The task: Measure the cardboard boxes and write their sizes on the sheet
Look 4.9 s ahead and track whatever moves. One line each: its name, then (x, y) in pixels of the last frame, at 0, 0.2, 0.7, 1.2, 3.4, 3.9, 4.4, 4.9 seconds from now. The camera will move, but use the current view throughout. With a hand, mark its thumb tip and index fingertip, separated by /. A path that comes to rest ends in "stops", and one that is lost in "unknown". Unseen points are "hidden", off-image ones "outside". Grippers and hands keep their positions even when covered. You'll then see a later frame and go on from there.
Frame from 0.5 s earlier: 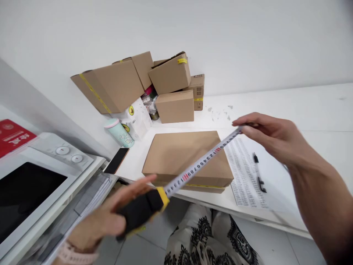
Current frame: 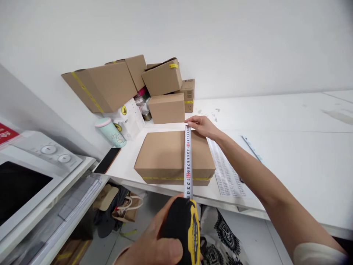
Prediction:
yellow and black tape measure: (166, 221) (183, 229) (191, 241) (193, 239) (121, 178) (148, 158) (174, 165) (171, 171)
cardboard box with yellow tape stripe: (174, 157) (174, 157) (174, 157) (174, 157) (181, 147) (185, 130) stops
right hand: (186, 124)/(184, 125) (186, 128)/(186, 132) (184, 131)/(189, 134) (183, 131)/(189, 135) (220, 131)/(208, 123) (208, 113)/(206, 108) (205, 115)/(204, 108) (204, 116)/(196, 104)

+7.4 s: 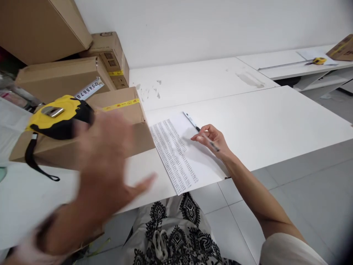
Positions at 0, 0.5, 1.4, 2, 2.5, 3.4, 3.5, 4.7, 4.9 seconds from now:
black and clear pen: (207, 138) (215, 147) (208, 149) (208, 151) (205, 152) (206, 151) stops
right hand: (198, 136)/(201, 135) (205, 136)/(199, 134) (186, 148)/(189, 153) (186, 152)/(191, 156) (185, 153)/(190, 157) (185, 152)/(190, 155) stops

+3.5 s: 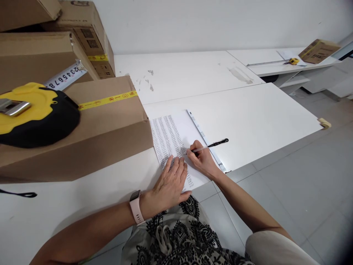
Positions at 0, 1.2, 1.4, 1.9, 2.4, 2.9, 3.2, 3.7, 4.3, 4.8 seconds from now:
black and clear pen: (207, 146) (208, 146) (209, 145) (208, 146) (208, 145) (208, 145) (209, 144) (209, 145) (207, 152) (189, 158)
left hand: (193, 190)/(186, 164) (192, 190)/(186, 164) (192, 190)/(186, 164) (192, 190)/(186, 164) (192, 190)/(186, 164) (192, 190)/(186, 164) (192, 190)/(186, 164) (192, 190)/(186, 164) (191, 189)/(186, 164) (105, 169)/(43, 143)
right hand: (187, 151)/(192, 154) (188, 150)/(193, 153) (188, 150)/(193, 153) (188, 150)/(193, 153) (188, 150)/(194, 153) (189, 150)/(194, 153) (189, 149)/(195, 152) (189, 149)/(195, 152) (195, 142)/(191, 140) (201, 142)/(194, 130)

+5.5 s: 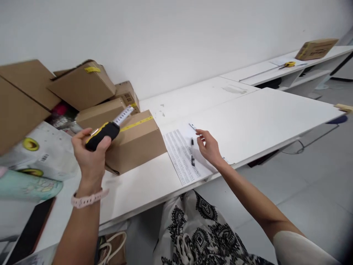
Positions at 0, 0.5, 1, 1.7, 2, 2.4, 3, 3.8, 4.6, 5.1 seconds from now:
yellow and black tape measure: (103, 135) (83, 181) (92, 160) (127, 120) (123, 124) (104, 135) (69, 157) (64, 194) (148, 190) (156, 191)
left hand: (111, 139)/(91, 129) (70, 191)/(77, 168) (77, 156)/(84, 151) (125, 108)/(131, 112) (121, 113)/(126, 117) (98, 124)/(106, 127) (58, 148)/(71, 150) (44, 190)/(71, 181) (132, 186)/(156, 181) (142, 191)/(163, 180)
right hand: (199, 138)/(194, 131) (165, 149)/(158, 135) (166, 126)/(162, 123) (162, 130)/(166, 115) (161, 130)/(154, 120) (162, 131)/(153, 125) (161, 130)/(153, 127) (146, 110)/(146, 105) (137, 120)/(137, 122) (137, 121)/(140, 121)

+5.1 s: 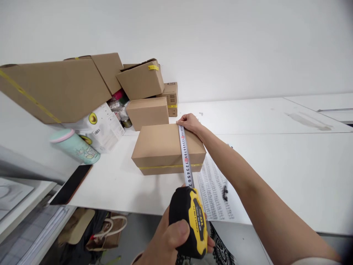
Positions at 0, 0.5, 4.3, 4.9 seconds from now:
yellow and black tape measure: (189, 222) (129, 226) (114, 212) (122, 158)
cardboard box with yellow tape stripe: (169, 149) (169, 149) (169, 149) (165, 143)
left hand: (177, 218)/(200, 213) (126, 210)/(145, 180) (109, 230)/(121, 187) (124, 155)/(129, 152)
right hand: (177, 124)/(180, 125) (210, 117)/(207, 117) (210, 167)/(205, 154) (190, 129)/(191, 130)

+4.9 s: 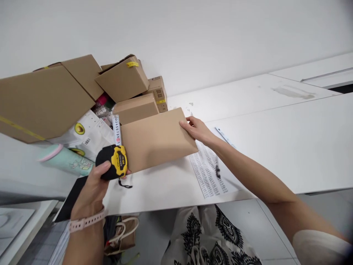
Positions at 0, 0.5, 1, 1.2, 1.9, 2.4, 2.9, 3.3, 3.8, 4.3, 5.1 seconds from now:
yellow and black tape measure: (113, 163) (129, 131) (142, 130) stops
black and clear pen: (217, 166) (217, 160) (233, 149) (246, 154) (239, 152) stops
left hand: (116, 159)/(121, 156) (135, 135)/(127, 126) unknown
right hand: (179, 122)/(181, 122) (211, 143)/(218, 145) (227, 150)/(222, 148) (227, 151)/(229, 156) (217, 157)/(225, 161) (217, 158)/(226, 163) stops

